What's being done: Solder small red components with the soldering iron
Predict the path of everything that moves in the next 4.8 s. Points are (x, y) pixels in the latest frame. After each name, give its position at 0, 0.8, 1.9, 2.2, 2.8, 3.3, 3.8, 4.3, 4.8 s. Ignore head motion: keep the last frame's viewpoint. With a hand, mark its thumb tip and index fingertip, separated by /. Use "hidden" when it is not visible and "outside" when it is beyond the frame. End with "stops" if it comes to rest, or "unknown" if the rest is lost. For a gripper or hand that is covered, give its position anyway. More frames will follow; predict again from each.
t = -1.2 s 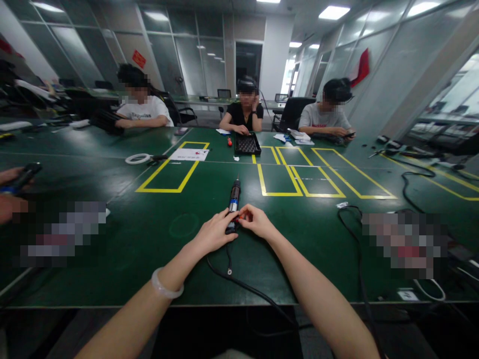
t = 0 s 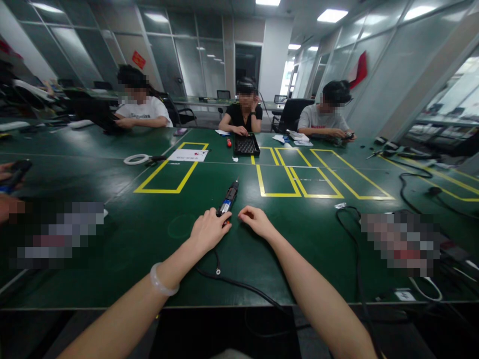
black and blue corded soldering tool: (226, 204) (159, 195) (152, 198) (152, 198) (152, 198) (152, 198) (152, 198) (152, 198) (157, 200)
small red component: hidden hidden (173, 207) (220, 213) (235, 215) (233, 215) stops
left hand: (231, 224)/(231, 214) (156, 212)/(159, 203) (173, 203)/(172, 203) (223, 204)/(227, 204) (234, 215)/(236, 210) (232, 216)/(232, 215) (226, 213)/(228, 204) (145, 220)/(154, 195) (152, 224)/(163, 204)

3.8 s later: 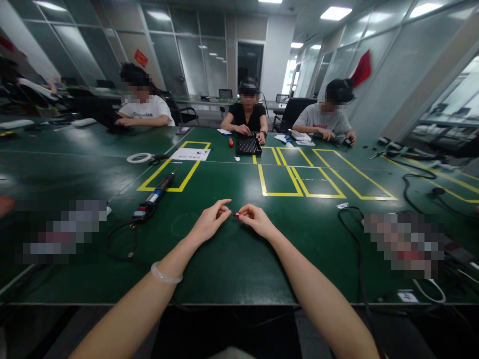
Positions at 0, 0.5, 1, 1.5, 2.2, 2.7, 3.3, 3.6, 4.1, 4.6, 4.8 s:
black and blue corded soldering tool: (153, 197) (153, 197) (161, 198) (209, 200) (231, 204) (235, 202) (233, 201) (215, 200) (166, 195) (159, 196) (159, 196)
left hand: (229, 211)/(231, 202) (149, 218)/(157, 193) (155, 222)/(166, 202) (212, 226)/(214, 204) (234, 233)/(237, 210) (242, 229)/(240, 211) (233, 220)/(233, 209) (214, 218)/(215, 207) (167, 212)/(166, 201) (162, 209)/(153, 208) (165, 204)/(157, 204)

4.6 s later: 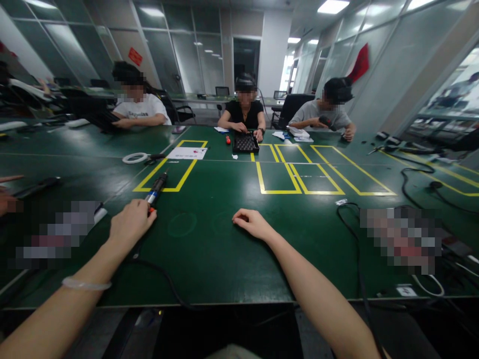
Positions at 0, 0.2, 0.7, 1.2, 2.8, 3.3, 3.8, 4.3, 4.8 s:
black and blue corded soldering tool: (153, 196) (153, 196) (153, 196) (153, 196) (153, 196) (150, 199) (181, 202) (228, 203) (230, 203)
left hand: (157, 210)/(147, 210) (159, 204)/(151, 205) (232, 206)/(236, 202) (237, 213)/(237, 209) (168, 207)/(158, 193) (155, 221)/(156, 201) (190, 226)/(189, 206) (235, 233)/(237, 210) (236, 233)/(238, 210)
right hand: (236, 221)/(234, 222) (235, 221)/(233, 223) (236, 219)/(234, 210) (237, 212)/(238, 213) (237, 214)/(239, 213) (235, 217)/(237, 215) stops

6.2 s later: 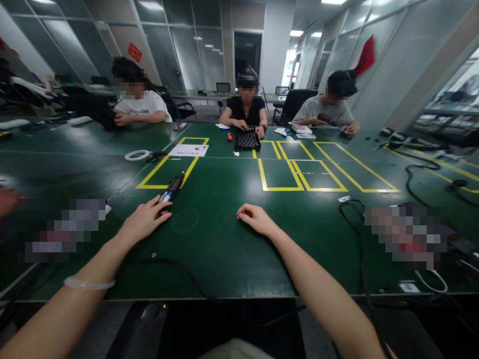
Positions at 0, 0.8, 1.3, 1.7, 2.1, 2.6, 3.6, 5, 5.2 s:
black and blue corded soldering tool: (167, 196) (151, 197) (151, 197) (151, 197) (151, 197) (151, 197) (154, 197) (227, 199) (228, 199)
left hand: (170, 214)/(170, 204) (153, 200)/(150, 200) (234, 204)/(237, 203) (234, 206)/(238, 207) (237, 214)/(238, 211) (229, 212)/(230, 205) (149, 220)/(159, 198) (234, 227)/(235, 203) (234, 227)/(235, 203)

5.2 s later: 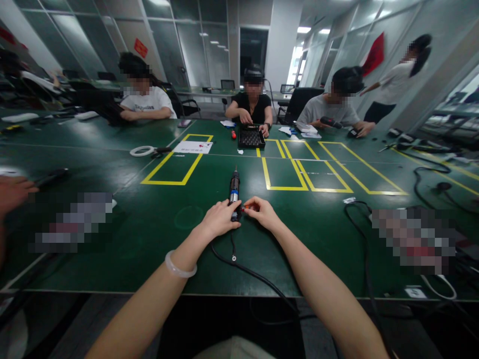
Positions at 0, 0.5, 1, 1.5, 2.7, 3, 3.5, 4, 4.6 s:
black and blue corded soldering tool: (234, 196) (235, 196) (235, 193) (206, 191) (154, 189) stops
small red component: (245, 209) (241, 210) hidden hidden hidden (196, 197) (238, 210) stops
left hand: (239, 224)/(240, 201) (240, 224)/(242, 202) (241, 211)/(239, 203) (207, 211)/(208, 202) (154, 202)/(145, 203) (197, 199)/(197, 198) (239, 204)/(242, 200) (240, 207)/(242, 205) (241, 210)/(241, 210)

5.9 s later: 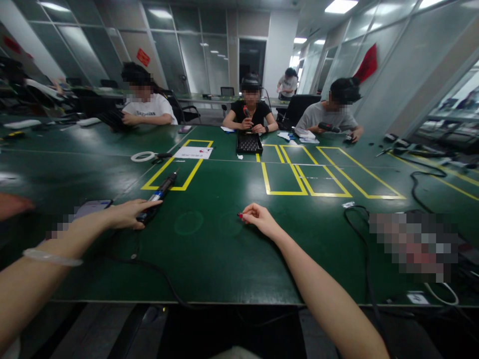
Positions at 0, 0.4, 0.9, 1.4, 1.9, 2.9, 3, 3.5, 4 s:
black and blue corded soldering tool: (156, 197) (168, 199) (223, 202) (237, 204) (237, 204) (164, 198) (160, 197) stops
small red component: (241, 215) (240, 216) (242, 217) (243, 219) hidden hidden hidden hidden (222, 212)
left hand: (145, 218)/(155, 199) (166, 224)/(175, 203) (228, 236)/(230, 210) (242, 238)/(245, 210) (246, 223)/(244, 213) (173, 215)/(174, 206) (165, 212)/(166, 204) (158, 210)/(151, 211) (225, 203)/(228, 201)

